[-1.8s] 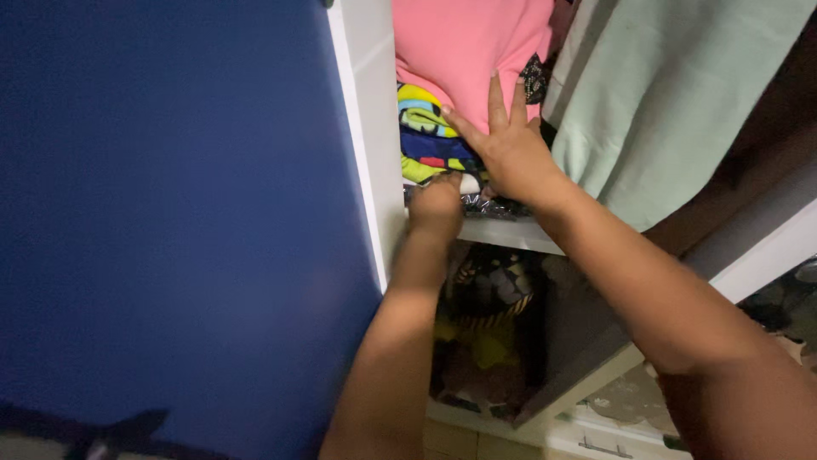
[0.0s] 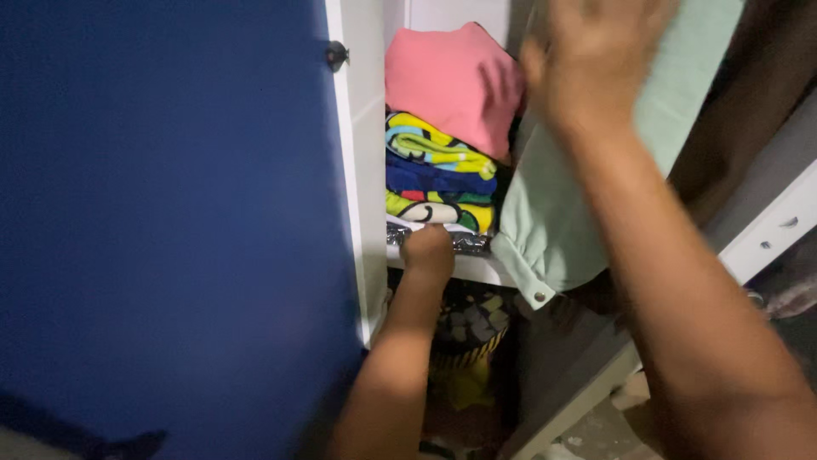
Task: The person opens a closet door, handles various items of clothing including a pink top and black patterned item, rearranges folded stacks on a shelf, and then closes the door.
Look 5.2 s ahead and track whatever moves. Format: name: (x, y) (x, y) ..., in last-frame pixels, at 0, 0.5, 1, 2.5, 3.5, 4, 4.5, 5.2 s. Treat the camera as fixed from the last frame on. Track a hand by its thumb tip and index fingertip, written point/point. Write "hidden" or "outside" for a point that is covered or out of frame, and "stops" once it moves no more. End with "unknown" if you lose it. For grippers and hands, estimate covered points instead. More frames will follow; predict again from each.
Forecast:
mint green long-sleeved shirt: (562, 192) (546, 172) (509, 108) (471, 67) (533, 124) (554, 158) (548, 160) (555, 168)
brown long-sleeved garment: (747, 115) (723, 130) (741, 150) (585, 107) (594, 144) (634, 175) (623, 173) (632, 154)
left hand: (440, 243)/(436, 237) (502, 200)/(470, 184) (510, 151)/(488, 139) (503, 174)/(486, 146) (577, 236)/(546, 214) (568, 272)/(548, 243) (548, 272)/(537, 243) (536, 292)/(523, 248)
right hand: (532, 54)/(545, 22) (558, 60)/(632, 6) (600, 83)/(652, 46) (535, 155)/(560, 131) (576, 222)/(566, 212) (586, 273)/(623, 243) (550, 273)/(583, 240) (553, 268)/(564, 243)

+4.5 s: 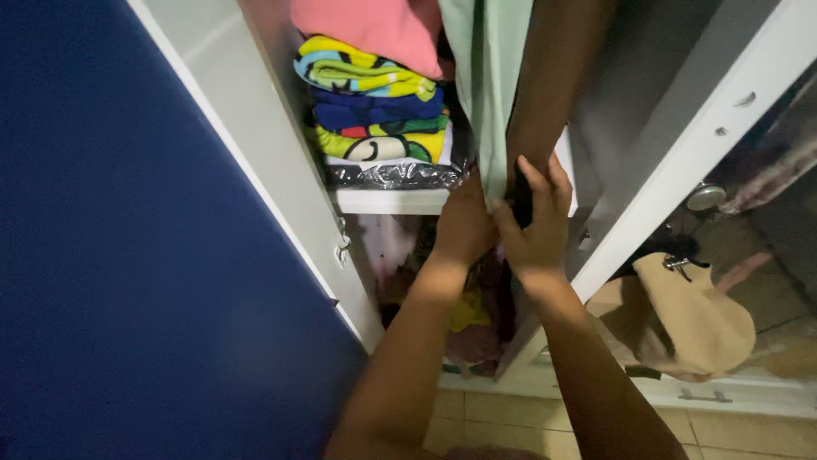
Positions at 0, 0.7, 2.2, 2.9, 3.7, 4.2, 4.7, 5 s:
mint green long-sleeved shirt: (488, 77) (492, 85) (485, 111) stops
brown long-sleeved garment: (555, 77) (575, 54) (554, 94) (550, 88) (550, 87) (551, 88) (554, 85) (545, 88)
left hand: (500, 202)/(487, 172) (495, 224)/(477, 180) (456, 218)/(465, 200) (461, 230)/(459, 213) (465, 220)/(459, 214) (469, 217)/(461, 208) (476, 225)/(467, 209) (471, 225)/(465, 203)
right hand: (495, 202)/(524, 161) (506, 196)/(515, 168) (532, 219)/(547, 205) (506, 227)/(513, 191) (498, 215)/(511, 190) (513, 204)/(515, 197) (520, 204)/(517, 192) (510, 204)/(518, 195)

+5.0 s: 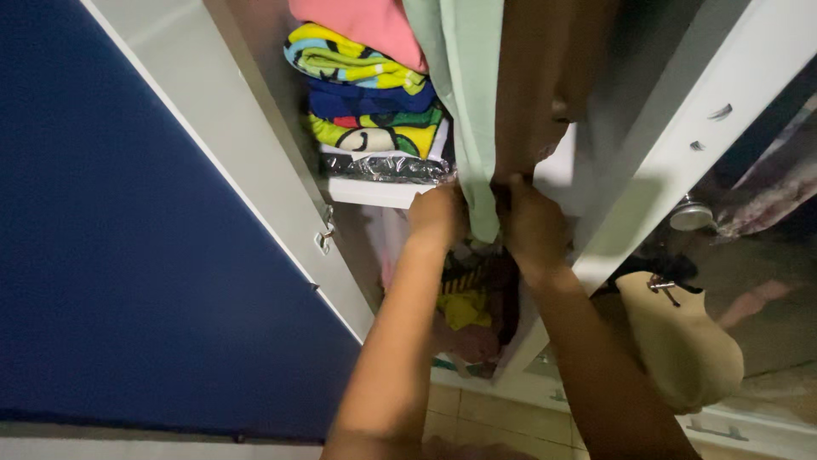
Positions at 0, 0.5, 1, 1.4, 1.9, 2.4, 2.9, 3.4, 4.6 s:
brown long-sleeved garment: (543, 77) (537, 92) (543, 86) (541, 86) (550, 81) (544, 102) (544, 102) (548, 111) (542, 127)
left hand: (459, 215)/(457, 191) (453, 215)/(452, 180) (466, 220)/(461, 181) (468, 212)/(465, 186) (470, 209)/(467, 185) (461, 203)/(458, 180) (463, 216)/(468, 186) (437, 205)/(455, 200) (434, 224)/(436, 189)
right hand: (496, 196)/(506, 188) (504, 198)/(509, 192) (499, 198)/(508, 185) (492, 195)/(502, 190) (500, 193)/(506, 185) (502, 189)/(509, 186) (501, 191)/(513, 181) stops

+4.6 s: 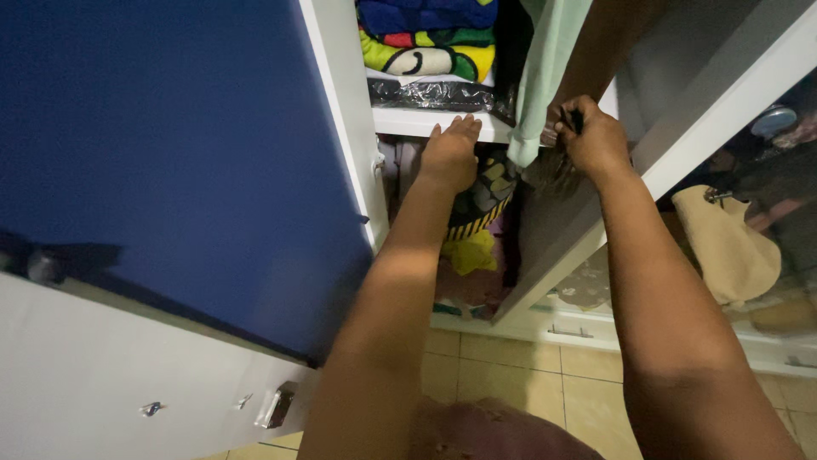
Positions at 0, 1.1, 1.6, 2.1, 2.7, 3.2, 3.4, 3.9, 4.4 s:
brown long-sleeved garment: (603, 51) (612, 44) (614, 43) (622, 39) stops
right hand: (556, 127)/(568, 107) (555, 129)/(569, 111) (553, 136)/(569, 114) (524, 195)/(566, 170) (554, 143)/(568, 137) (545, 164)/(550, 154) (554, 175)/(559, 163) (541, 179)/(548, 174) (490, 167)/(494, 170)

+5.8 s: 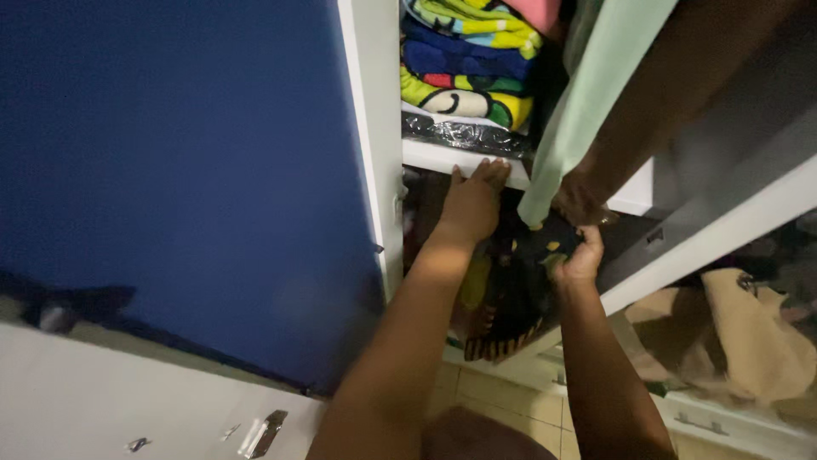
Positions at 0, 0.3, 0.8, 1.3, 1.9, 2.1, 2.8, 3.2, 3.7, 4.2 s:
black scarf with yellow pattern: (521, 281) (539, 298) (601, 370) (636, 427) outside outside outside outside outside outside
left hand: (492, 197)/(506, 166) (490, 227)/(507, 190) (531, 269)/(544, 284) (576, 269)/(578, 253) (604, 303)/(634, 272) (559, 287)/(588, 235) (642, 299)/(620, 278) (691, 277)/(668, 268) (685, 213)/(668, 191) (638, 99)/(647, 85)
right hand: (586, 217)/(570, 207) (602, 266)/(588, 254) (695, 328)/(662, 307) (638, 329)/(640, 293) (711, 329)/(703, 309) (763, 319)/(749, 304) (693, 323)/(701, 307) (717, 322)/(720, 304) (747, 311)/(759, 303) (674, 334)/(666, 324)

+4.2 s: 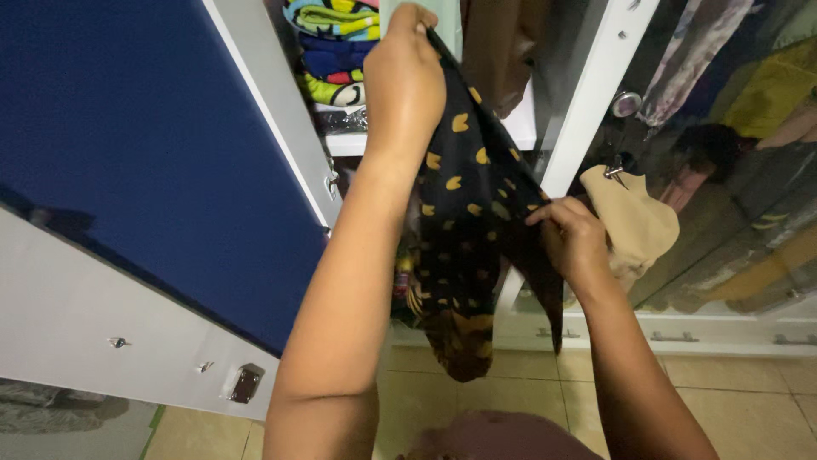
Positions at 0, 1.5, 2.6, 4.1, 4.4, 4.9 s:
black scarf with yellow pattern: (470, 211) (478, 215) (475, 232) (489, 253) (485, 275) (485, 265)
left hand: (418, 23)/(425, 13) (337, 106)/(338, 85) (383, 113)/(392, 103) (504, 142)/(498, 162) (520, 161)/(512, 182) (531, 175)/(531, 168)
right hand: (549, 217)/(537, 208) (589, 224)/(593, 208) (591, 248)/(593, 237) (577, 211)/(570, 215) (526, 227)/(527, 233) (525, 208)/(518, 202)

